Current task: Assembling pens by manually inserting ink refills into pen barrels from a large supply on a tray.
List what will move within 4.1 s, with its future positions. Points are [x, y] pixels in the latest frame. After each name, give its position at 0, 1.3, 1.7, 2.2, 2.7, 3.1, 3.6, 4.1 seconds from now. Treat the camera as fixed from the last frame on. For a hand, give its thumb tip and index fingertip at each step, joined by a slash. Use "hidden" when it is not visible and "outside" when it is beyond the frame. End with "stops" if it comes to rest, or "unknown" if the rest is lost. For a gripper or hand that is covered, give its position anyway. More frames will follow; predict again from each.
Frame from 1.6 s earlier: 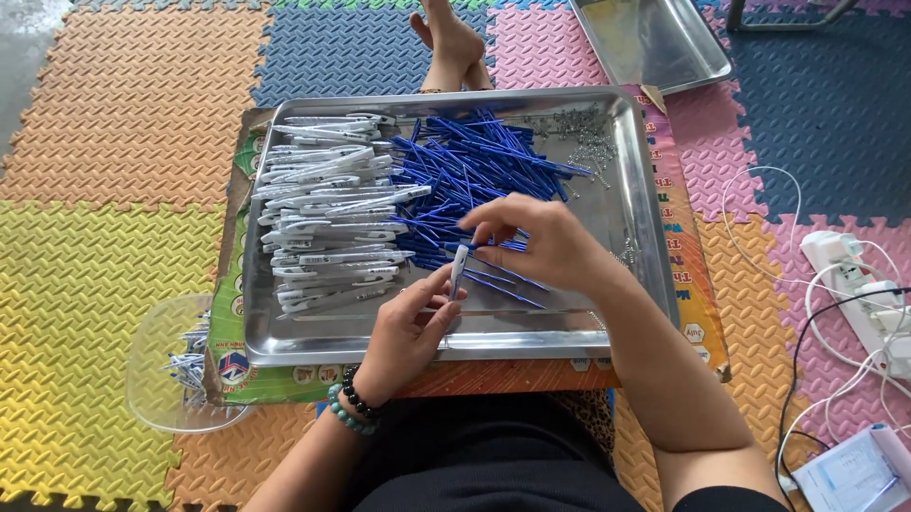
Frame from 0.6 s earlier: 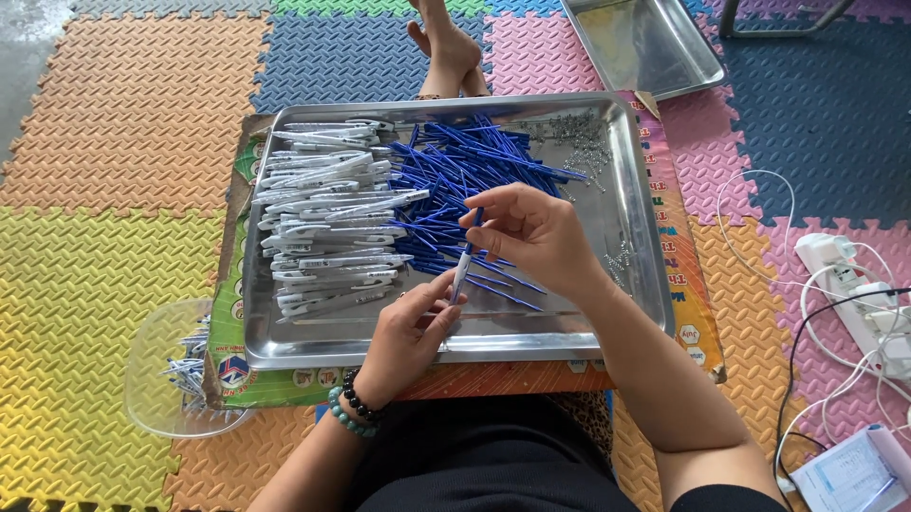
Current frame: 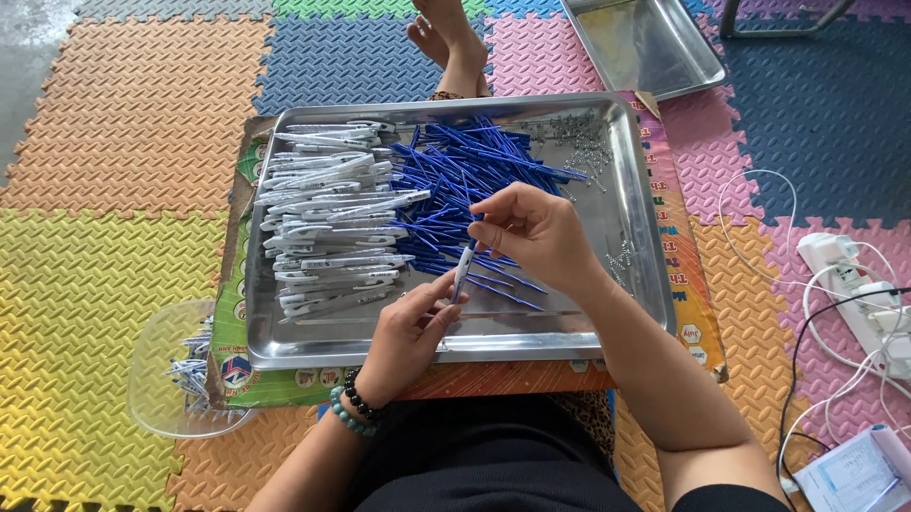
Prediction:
white pen barrel: [460, 276] [459, 278] [462, 277] [465, 279] [467, 283] [447, 269] [135, 342] hidden
left hand: [455, 308]/[458, 261] [455, 310]/[460, 265] [455, 312]/[462, 267] [456, 317]/[465, 272] [456, 316]/[466, 273] [445, 308]/[450, 269] [167, 355]/[153, 347] [147, 342]/[135, 332]
right hand: [482, 229]/[476, 209] [472, 238]/[480, 248] [477, 239]/[474, 245] [477, 239]/[488, 255] [477, 238]/[499, 272] [482, 220]/[490, 250] [584, 197]/[583, 194] [584, 290]/[598, 274]

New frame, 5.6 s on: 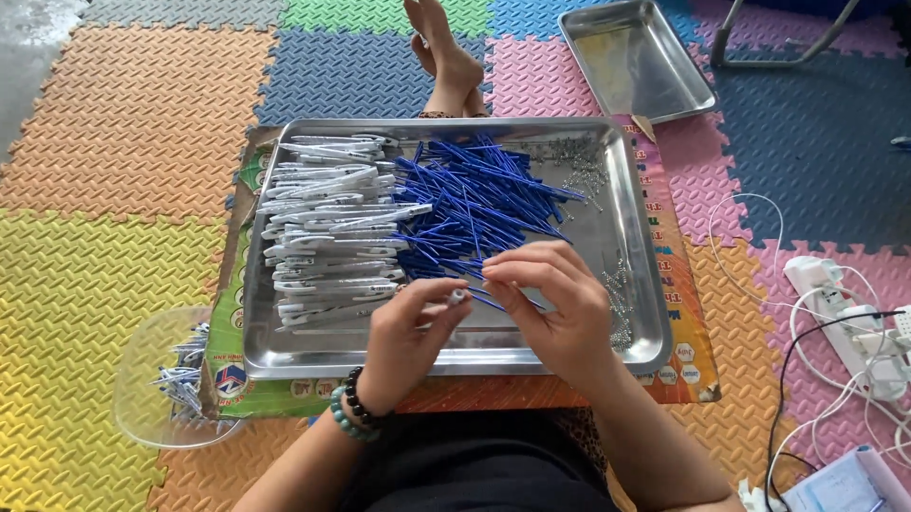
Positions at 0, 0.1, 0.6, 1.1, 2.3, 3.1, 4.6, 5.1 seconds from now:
left hand: [465, 306]/[463, 280] [471, 310]/[470, 284] [473, 316]/[472, 284] [450, 305]/[446, 268] [464, 321]/[464, 288] [447, 308]/[441, 268] [458, 313]/[456, 268] [459, 314]/[459, 269]
right hand: [492, 278]/[482, 271] [483, 281]/[476, 275] [470, 298]/[462, 292] [490, 232]/[479, 247] [485, 245]/[467, 234] [563, 196]/[566, 192] [472, 254]/[461, 211] [475, 254]/[473, 215]

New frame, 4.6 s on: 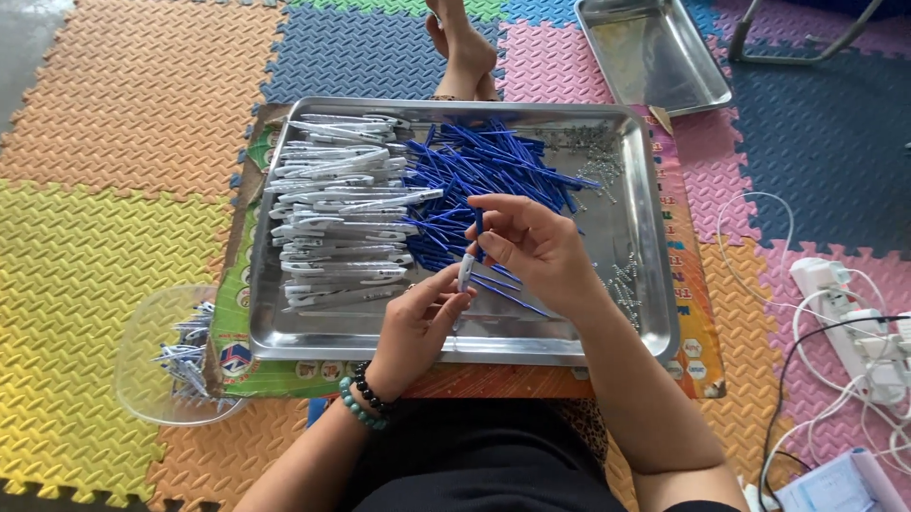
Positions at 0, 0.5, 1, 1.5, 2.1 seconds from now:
left hand: [466, 301]/[466, 255] [467, 302]/[469, 256] [465, 296]/[474, 268] stops
right hand: [484, 241]/[474, 196] [487, 241]/[487, 201] [494, 235]/[485, 217] [488, 243]/[480, 237] [487, 249]/[484, 244]

